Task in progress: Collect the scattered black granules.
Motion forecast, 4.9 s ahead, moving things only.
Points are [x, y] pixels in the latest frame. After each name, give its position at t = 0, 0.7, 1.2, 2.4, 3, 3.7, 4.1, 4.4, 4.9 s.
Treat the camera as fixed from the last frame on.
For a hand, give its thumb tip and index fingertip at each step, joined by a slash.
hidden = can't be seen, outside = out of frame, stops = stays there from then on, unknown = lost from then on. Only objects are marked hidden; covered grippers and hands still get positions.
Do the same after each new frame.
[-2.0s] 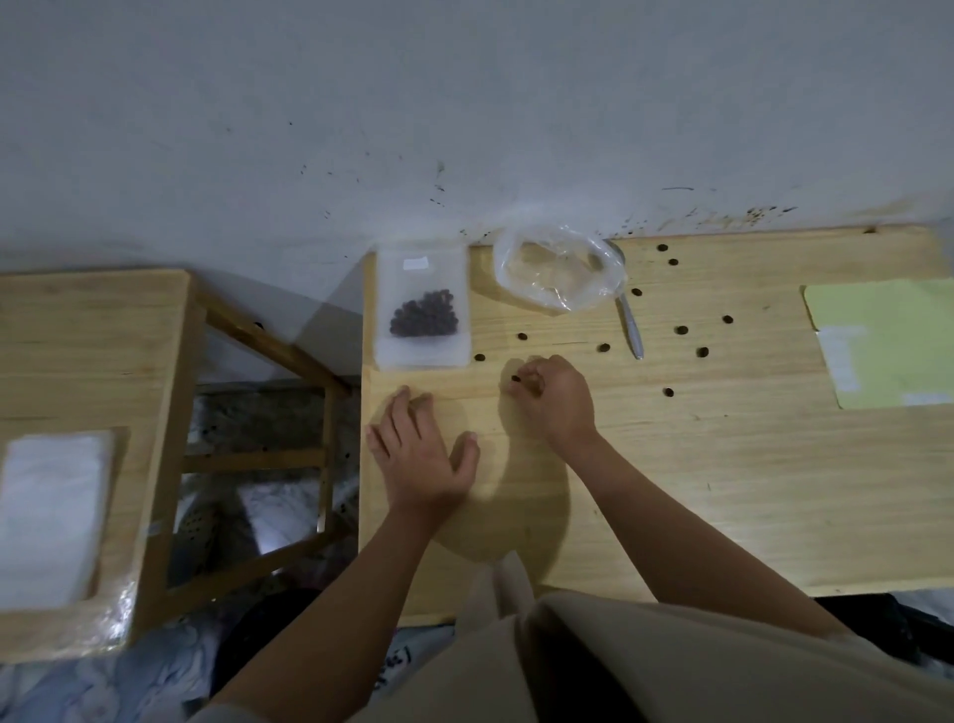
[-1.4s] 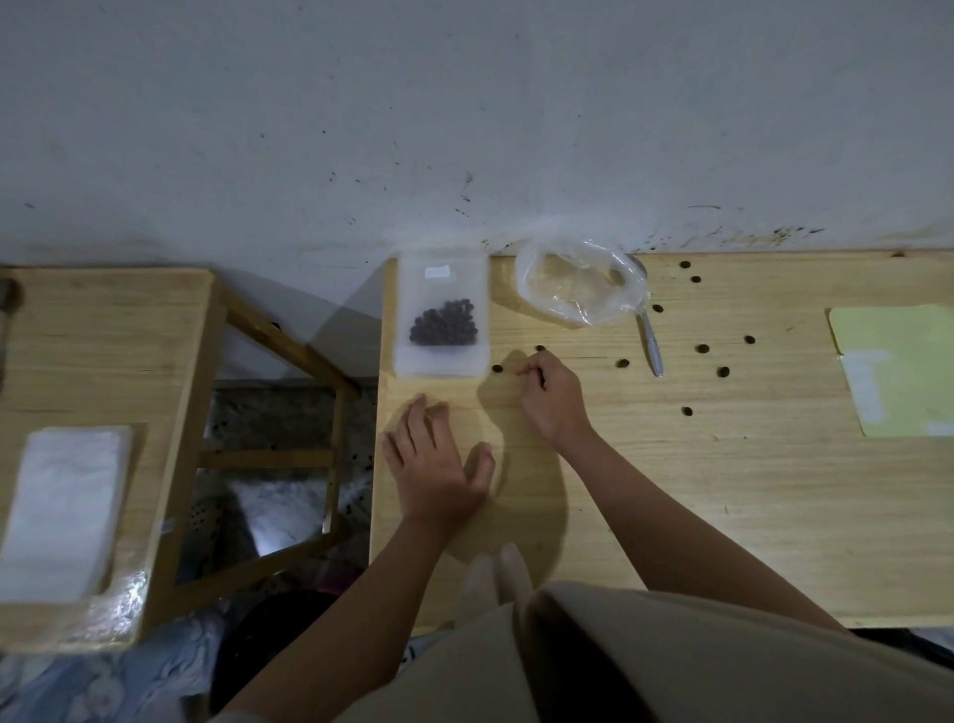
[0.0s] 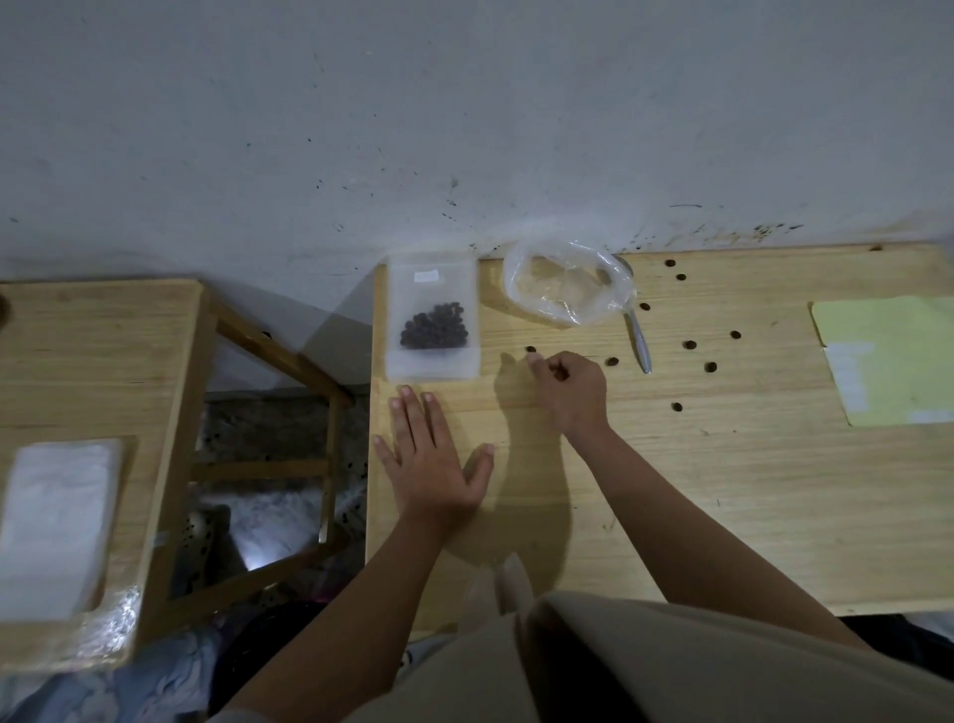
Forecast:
black granule: [531, 350] [549, 357] hidden hidden hidden hidden hidden hidden hidden
black granule: [677, 405] [677, 405] [677, 405] [700, 398] hidden hidden hidden hidden hidden
left hand: [484, 446]/[424, 399] [485, 447]/[424, 398] [511, 456]/[486, 421] [627, 443]/[587, 403] stops
right hand: [534, 353]/[539, 377] [543, 355]/[549, 356] [622, 404]/[625, 428] [696, 399]/[698, 398] [717, 363]/[725, 375] [715, 370]/[708, 366] [702, 334]/[702, 347] [690, 348]/[682, 349] [687, 351]/[685, 375]

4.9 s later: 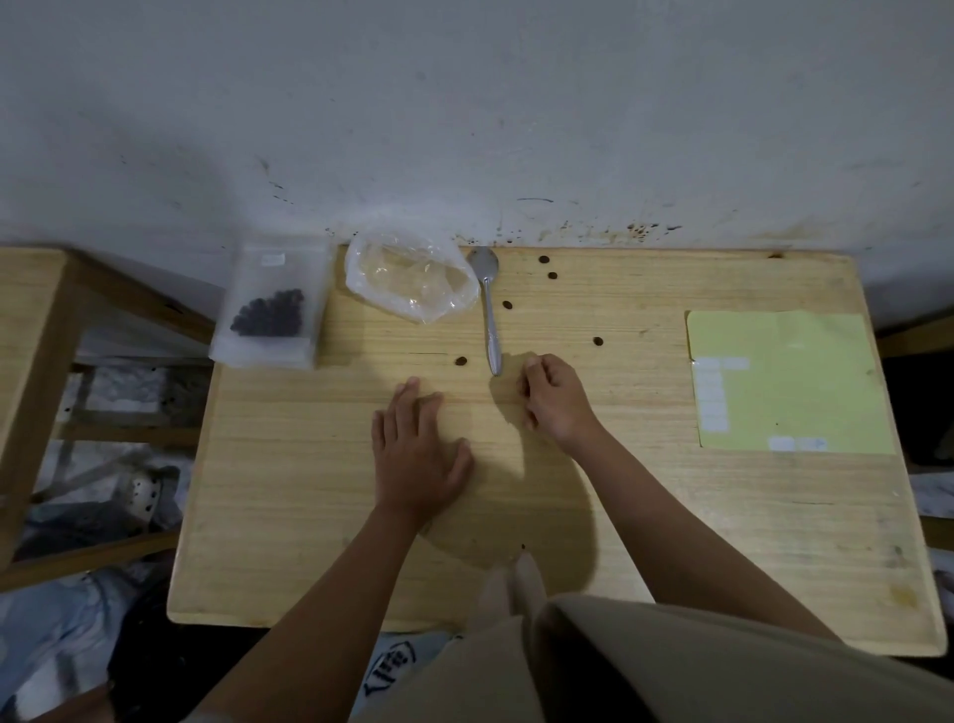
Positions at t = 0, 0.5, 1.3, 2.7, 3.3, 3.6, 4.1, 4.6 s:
black granule: [461, 361] [461, 361] hidden [510, 312] stops
left hand: [466, 444]/[437, 401] [469, 442]/[437, 402] [494, 393]/[459, 349] [508, 390]/[456, 336] stops
right hand: [530, 355]/[522, 381] [462, 366]/[465, 359] [540, 313]/[533, 339] [541, 282]/[518, 293] [503, 313]/[509, 320] [506, 331]/[508, 332] [528, 303]/[516, 315] [507, 308]/[504, 306]

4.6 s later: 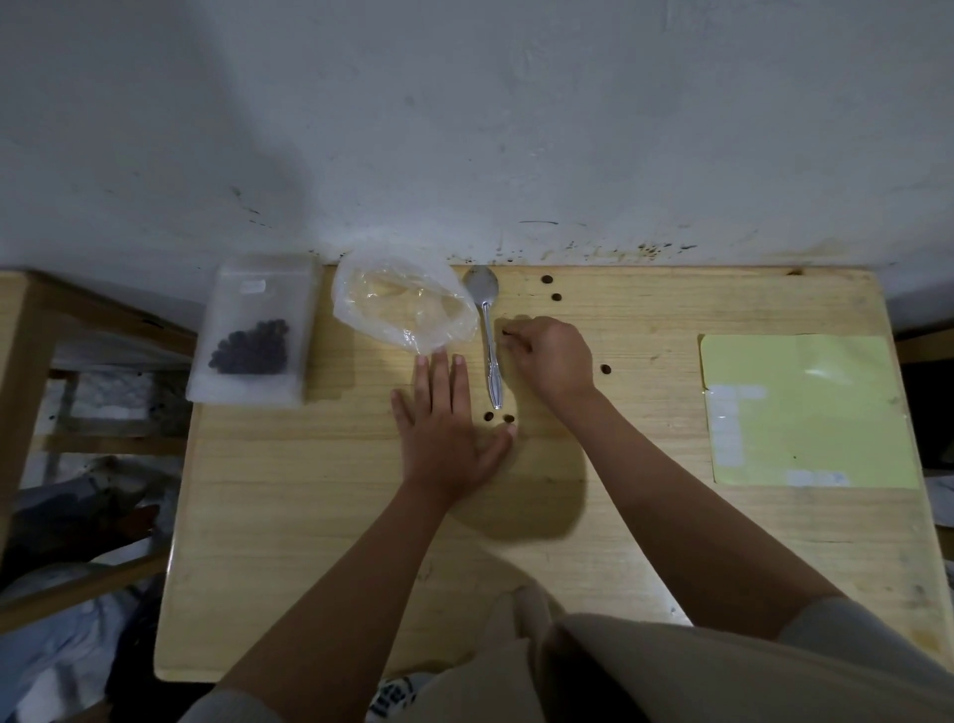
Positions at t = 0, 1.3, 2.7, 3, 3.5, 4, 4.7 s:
left hand: [512, 423]/[454, 362] [510, 477]/[454, 385] [493, 495]/[444, 402] [495, 496]/[444, 401] [495, 494]/[446, 401] [496, 495]/[446, 406] [532, 480]/[475, 400]
right hand: [508, 334]/[504, 329] [482, 441]/[511, 410] [497, 481]/[514, 476] [523, 448]/[518, 451] [518, 412]/[497, 460] [496, 414]/[496, 425] [591, 396]/[586, 401]

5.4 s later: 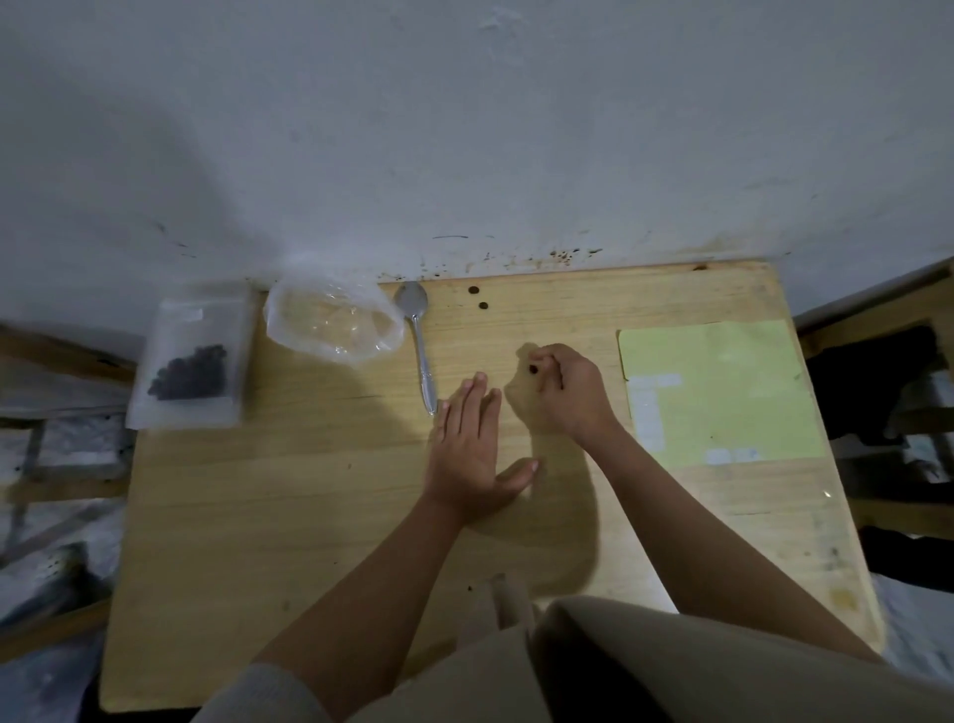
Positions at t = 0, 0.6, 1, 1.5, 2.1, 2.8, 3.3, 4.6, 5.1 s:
clear plastic bag: [335, 319] [335, 319] [335, 319] [335, 319] [335, 319] [335, 319] [335, 319] [335, 319] [380, 331]
left hand: [533, 457]/[492, 392] [534, 457]/[494, 389] [537, 455]/[492, 395] [535, 454]/[492, 394] [536, 455]/[492, 397] [534, 456]/[493, 396] [428, 426]/[357, 389] [358, 388]/[308, 367] [326, 352]/[326, 320]
right hand: [550, 358]/[534, 358] [524, 370]/[528, 364] [512, 310]/[516, 318] [489, 294]/[495, 314] [485, 293]/[486, 283] [479, 278]/[478, 288] [483, 279]/[478, 298] [495, 376]/[500, 397] [541, 496]/[540, 534]

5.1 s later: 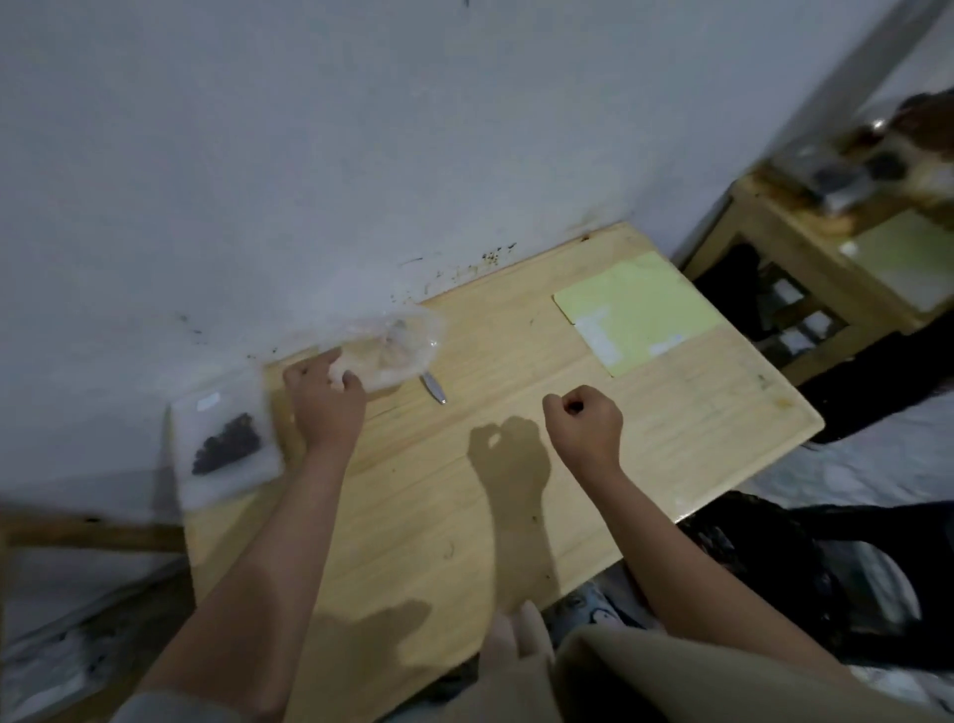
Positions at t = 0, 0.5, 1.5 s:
clear plastic bag: [382, 347] [747, 425] [772, 584]
left hand: [347, 372]/[337, 350] [702, 438]/[698, 403] [768, 595]/[763, 575]
right hand: [556, 401]/[568, 421] [822, 492]/[818, 516] [803, 600]/[793, 598]

